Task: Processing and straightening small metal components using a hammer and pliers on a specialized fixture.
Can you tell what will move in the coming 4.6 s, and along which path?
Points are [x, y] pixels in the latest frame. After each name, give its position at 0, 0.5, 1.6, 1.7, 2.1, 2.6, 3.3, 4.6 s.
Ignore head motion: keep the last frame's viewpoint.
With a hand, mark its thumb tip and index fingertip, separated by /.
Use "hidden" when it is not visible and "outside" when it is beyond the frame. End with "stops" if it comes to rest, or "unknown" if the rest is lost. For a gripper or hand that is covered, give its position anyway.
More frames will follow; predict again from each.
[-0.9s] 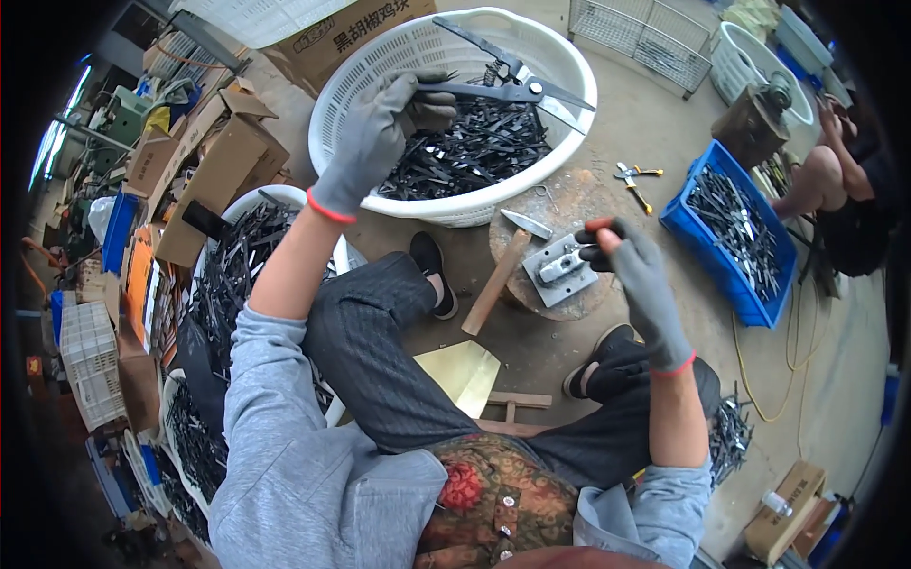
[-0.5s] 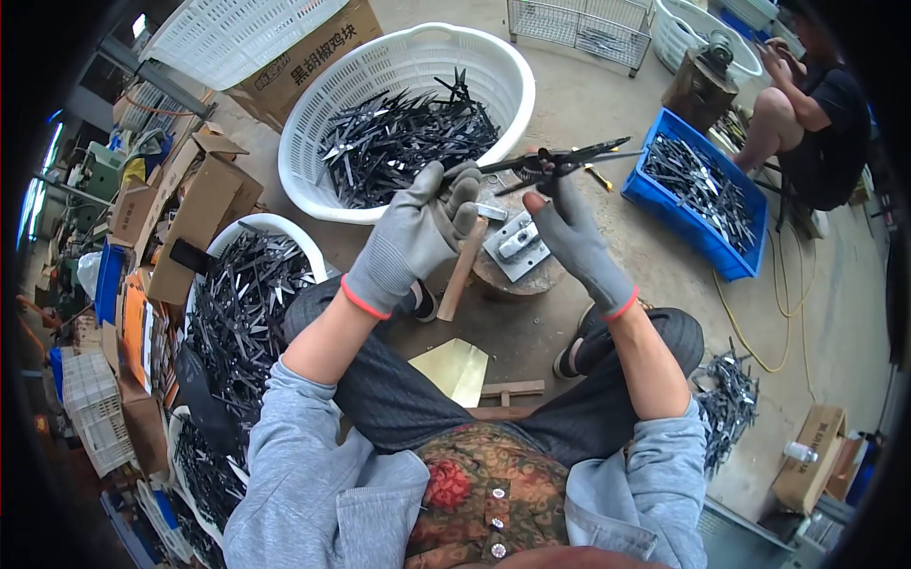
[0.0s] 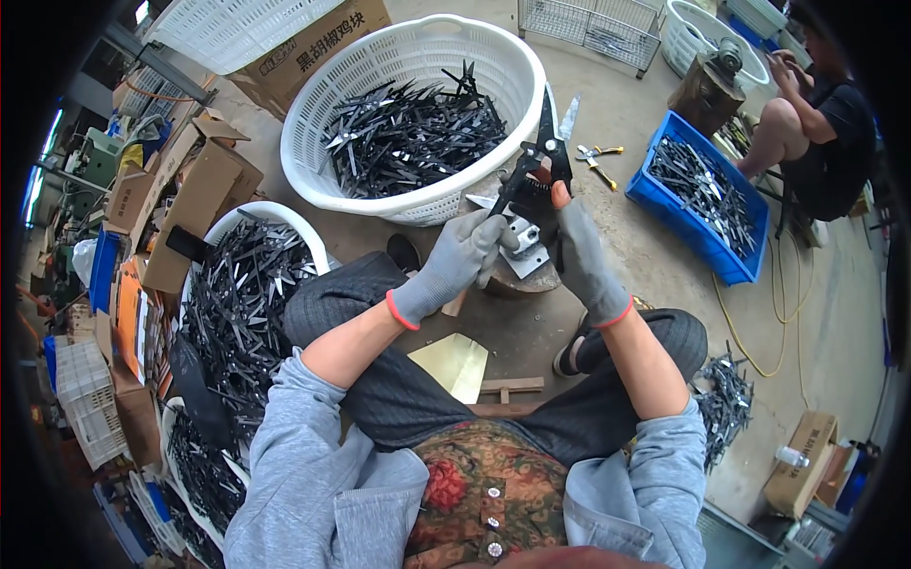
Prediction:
black metal snips with silver blades: [542, 159] [549, 187] [499, 240] [504, 227] [502, 240] [500, 244] [540, 262] [526, 280]
left hand: [498, 214]/[506, 245] [518, 256]/[524, 273] [485, 294]/[465, 276] [495, 281]/[476, 259] [494, 285]/[477, 266] [484, 299]/[457, 282] [530, 334]/[530, 315] [484, 242]/[465, 232]
right hand: [552, 183]/[520, 175] [524, 200]/[512, 224] [521, 273]/[518, 266] [522, 274]/[518, 266] [527, 267]/[518, 260] [534, 270]/[521, 275] [511, 294]/[508, 278] [538, 280]/[533, 286]

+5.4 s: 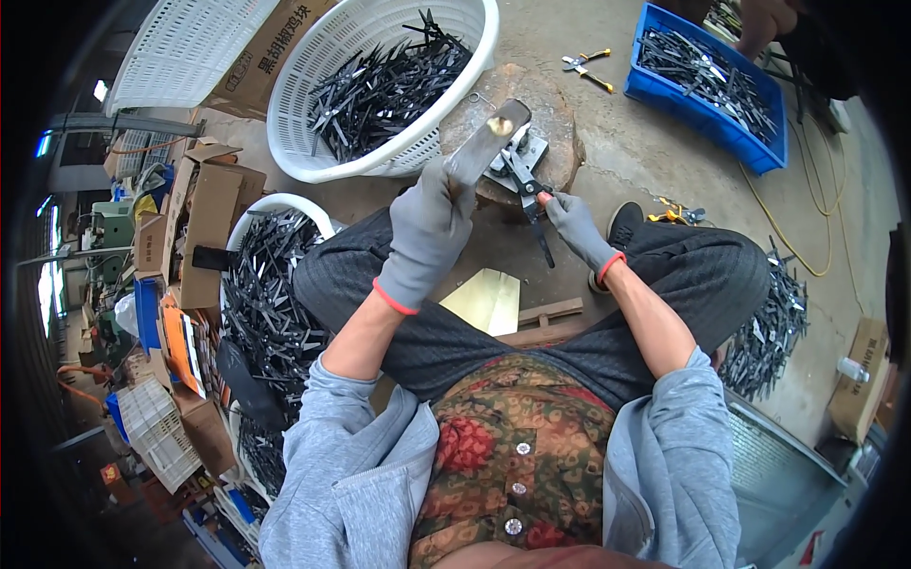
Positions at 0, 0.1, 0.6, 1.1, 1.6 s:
black metal snips with silver blades: [530, 198] [529, 195] [524, 180] [530, 127] [546, 123]
wooden-handled hammer: [470, 161] [478, 171] [451, 129] [458, 143] [458, 143]
left hand: [465, 187]/[458, 172] [470, 185]/[463, 173] [459, 131]/[446, 114] [508, 201]/[512, 231] [522, 212]/[526, 232]
right hand: [539, 195]/[538, 210] [539, 193]/[537, 208] [534, 184]/[530, 199] [553, 143]/[510, 135] [526, 152]/[525, 161]

